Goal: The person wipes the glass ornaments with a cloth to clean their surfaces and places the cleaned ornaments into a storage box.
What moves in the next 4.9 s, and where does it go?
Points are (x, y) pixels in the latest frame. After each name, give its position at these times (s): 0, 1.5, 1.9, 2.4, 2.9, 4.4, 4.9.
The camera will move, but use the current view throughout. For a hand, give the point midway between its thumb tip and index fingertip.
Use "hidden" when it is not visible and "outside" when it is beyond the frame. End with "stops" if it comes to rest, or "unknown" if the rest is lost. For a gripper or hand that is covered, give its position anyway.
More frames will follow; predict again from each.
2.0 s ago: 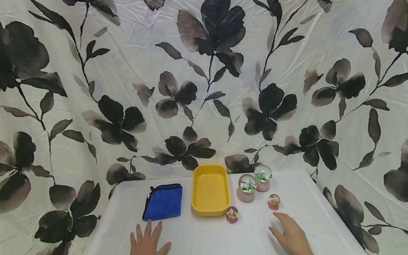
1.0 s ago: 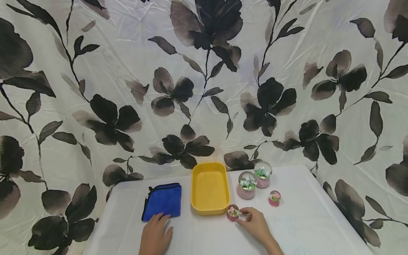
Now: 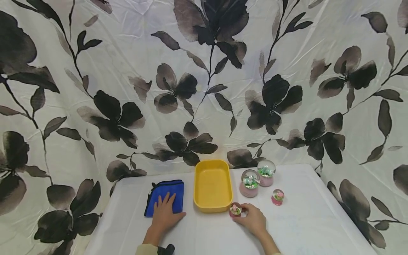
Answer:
blue cloth with black trim: (166, 197) (168, 193) (172, 197) (174, 196) (191, 199) (206, 211) (213, 214)
small snow globe with pink base: (235, 210) (242, 209) (240, 208) (233, 202) (218, 197) (211, 202) (211, 199)
left hand: (175, 202) (167, 187) (157, 183) (152, 179) (171, 179) (199, 188) (204, 191)
right hand: (230, 210) (234, 209) (233, 210) (227, 201) (217, 196) (206, 200) (209, 199)

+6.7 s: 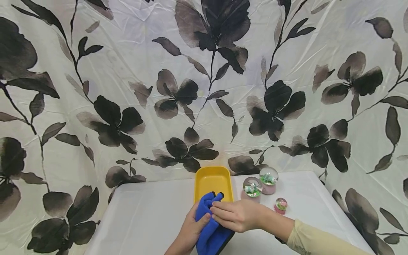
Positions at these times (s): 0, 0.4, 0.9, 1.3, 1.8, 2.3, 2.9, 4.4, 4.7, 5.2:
small snow globe with pink base: (212, 208) (212, 208) (215, 211) (215, 211) (214, 211) (215, 213) (215, 216) (212, 215) (214, 220) (217, 227)
left hand: (204, 201) (203, 199) (204, 204) (202, 201) (202, 202) (204, 205) (204, 207) (201, 206) (204, 212) (205, 217)
right hand: (211, 217) (209, 209) (210, 210) (206, 212) (209, 211) (210, 212) (209, 218) (207, 216) (207, 226) (211, 224)

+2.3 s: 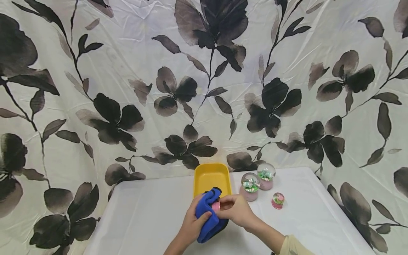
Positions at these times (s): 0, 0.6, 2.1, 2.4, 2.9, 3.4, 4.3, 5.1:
blue cloth with black trim: (210, 216) (211, 223) (208, 219) (207, 218) (209, 219) (209, 221) (209, 226) (208, 219)
small snow globe with pink base: (215, 208) (215, 210) (211, 210) (213, 214) (217, 221) (215, 215) (215, 218) (216, 210)
left hand: (204, 200) (204, 202) (200, 202) (204, 207) (205, 212) (201, 207) (202, 207) (200, 202)
right hand: (210, 207) (208, 212) (207, 210) (207, 220) (211, 219) (210, 213) (209, 216) (211, 208)

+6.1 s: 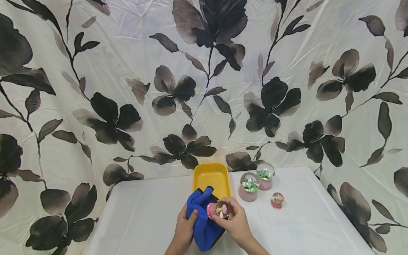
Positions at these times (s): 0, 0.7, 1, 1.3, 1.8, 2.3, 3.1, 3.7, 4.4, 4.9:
blue cloth with black trim: (205, 220) (205, 220) (205, 222) (205, 222) (205, 224) (205, 224) (208, 226) (209, 227) stops
left hand: (192, 198) (198, 201) (200, 204) (198, 204) (199, 206) (199, 207) (202, 207) (203, 208) stops
right hand: (209, 207) (203, 213) (203, 213) (205, 212) (207, 211) (206, 211) (209, 212) stops

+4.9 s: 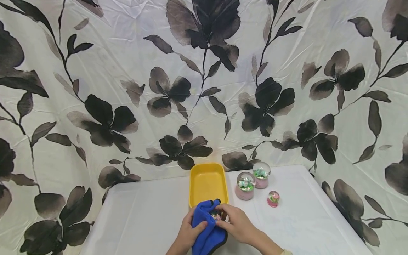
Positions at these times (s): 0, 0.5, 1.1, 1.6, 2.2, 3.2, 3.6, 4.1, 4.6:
small snow globe with pink base: (217, 216) (219, 217) (219, 219) (216, 218) (217, 218) (214, 213) (218, 206) (214, 185) (206, 173)
left hand: (201, 211) (202, 210) (203, 214) (202, 211) (202, 212) (198, 212) (194, 214) (194, 216) (194, 218)
right hand: (209, 214) (210, 215) (211, 219) (210, 218) (211, 219) (209, 207) (214, 198) (208, 180) (199, 168)

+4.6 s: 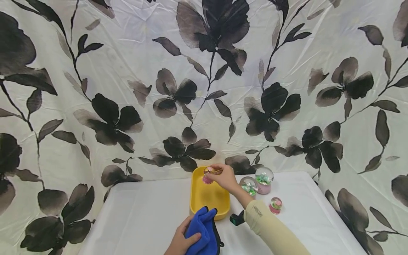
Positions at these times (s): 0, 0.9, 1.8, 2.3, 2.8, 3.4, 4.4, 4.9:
blue cloth with black trim: (203, 232) (202, 231) (204, 234) (205, 235) (204, 237) (206, 241) stops
left hand: (195, 221) (195, 223) (199, 226) (199, 227) stops
right hand: (202, 170) (201, 169) (199, 173) (198, 175) (202, 175) (210, 169) (247, 183) (245, 194)

